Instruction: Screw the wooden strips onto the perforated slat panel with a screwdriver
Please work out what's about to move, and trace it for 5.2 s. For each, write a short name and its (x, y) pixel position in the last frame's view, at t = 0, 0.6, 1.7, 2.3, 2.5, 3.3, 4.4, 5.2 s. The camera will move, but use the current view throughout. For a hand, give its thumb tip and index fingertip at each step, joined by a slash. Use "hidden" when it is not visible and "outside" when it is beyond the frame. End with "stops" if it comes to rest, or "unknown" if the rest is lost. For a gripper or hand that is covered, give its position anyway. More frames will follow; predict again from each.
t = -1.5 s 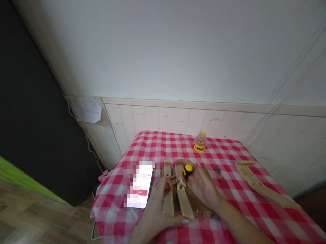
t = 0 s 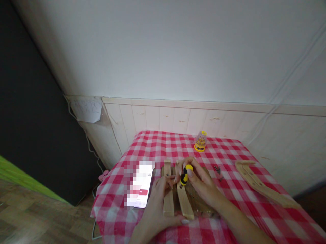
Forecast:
right hand: (187, 169)/(184, 170) (189, 166)/(176, 176) (187, 171)/(183, 170) (191, 165)/(180, 173) (191, 167)/(181, 173) (191, 161)/(181, 169) (188, 169)/(179, 172) (185, 173)/(181, 171)

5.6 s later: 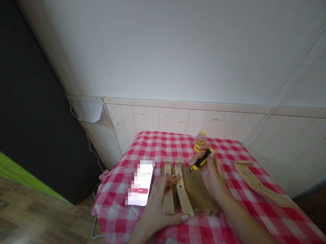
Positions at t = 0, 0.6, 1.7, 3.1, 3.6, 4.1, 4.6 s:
yellow and black screwdriver: (202, 160) (225, 150) (215, 163) hidden (214, 166) (213, 165) (200, 166)
left hand: (189, 217)/(178, 180) (188, 217)/(177, 187) (186, 213)/(178, 187) (186, 211)/(179, 188) (186, 210)/(179, 188) (186, 211)/(179, 189) (187, 212)/(179, 190)
right hand: (208, 151)/(199, 152) (213, 141)/(212, 142) (211, 167)/(212, 161) unknown

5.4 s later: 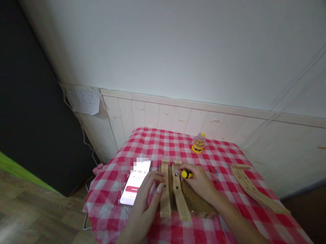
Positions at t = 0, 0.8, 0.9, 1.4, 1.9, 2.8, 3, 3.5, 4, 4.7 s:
yellow and black screwdriver: (187, 175) (184, 176) (184, 176) (183, 175) (184, 175) (197, 159) (201, 159) (184, 157) (184, 157) (184, 160)
left hand: (160, 183)/(165, 185) (174, 173)/(181, 177) (174, 173)/(181, 174) (168, 172)/(178, 172) (166, 170)/(178, 173) (169, 176)/(177, 173) (168, 176)/(177, 174) (166, 171)/(177, 173) (167, 173)/(177, 172) (168, 174)/(178, 173)
right hand: (184, 175)/(175, 171) (185, 175)/(175, 172) (185, 175)/(174, 172) (184, 176)/(175, 171) (181, 173)/(178, 171) (192, 148)/(190, 150) (202, 139)/(201, 151) (186, 142)/(182, 152) (192, 149)/(178, 153) (183, 157)/(179, 156)

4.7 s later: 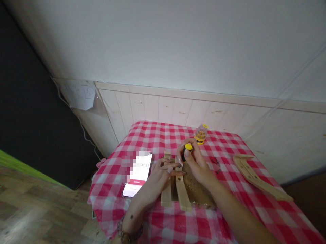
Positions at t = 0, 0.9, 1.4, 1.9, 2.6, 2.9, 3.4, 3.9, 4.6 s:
right hand: (185, 148)/(181, 148) (191, 144)/(178, 146) (189, 142)/(176, 147) (192, 141)/(180, 147) (191, 142)/(178, 146) (191, 143)/(178, 148) (188, 147)/(182, 147) (191, 145)/(178, 147) (192, 141)/(174, 143)

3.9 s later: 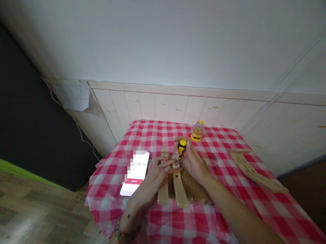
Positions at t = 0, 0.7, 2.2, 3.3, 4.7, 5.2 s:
left hand: (166, 165)/(175, 160) (167, 166)/(175, 161) (167, 166)/(177, 161) (165, 168)/(174, 161) (163, 172)/(176, 172) (171, 209)/(171, 175)
right hand: (186, 142)/(174, 145) (188, 138)/(170, 141) (184, 149)/(176, 150) (190, 139)/(174, 147) (183, 146)/(174, 150) (183, 146)/(175, 149)

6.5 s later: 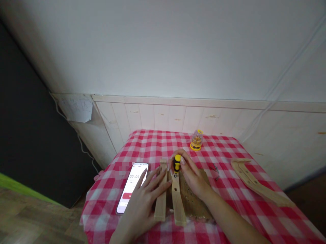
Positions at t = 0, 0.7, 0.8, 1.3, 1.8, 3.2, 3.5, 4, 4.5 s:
left hand: (170, 209)/(172, 179) (165, 203)/(170, 182) (166, 204)/(170, 183) (175, 217)/(169, 183) (174, 215)/(169, 182) (172, 214)/(170, 183) stops
right hand: (179, 157)/(174, 162) (178, 158)/(177, 156) (178, 158)/(177, 156) (179, 158)/(172, 157) (180, 156)/(173, 158) (182, 153)/(170, 157) (177, 157)/(176, 158) (180, 154)/(172, 159) (185, 151)/(172, 155)

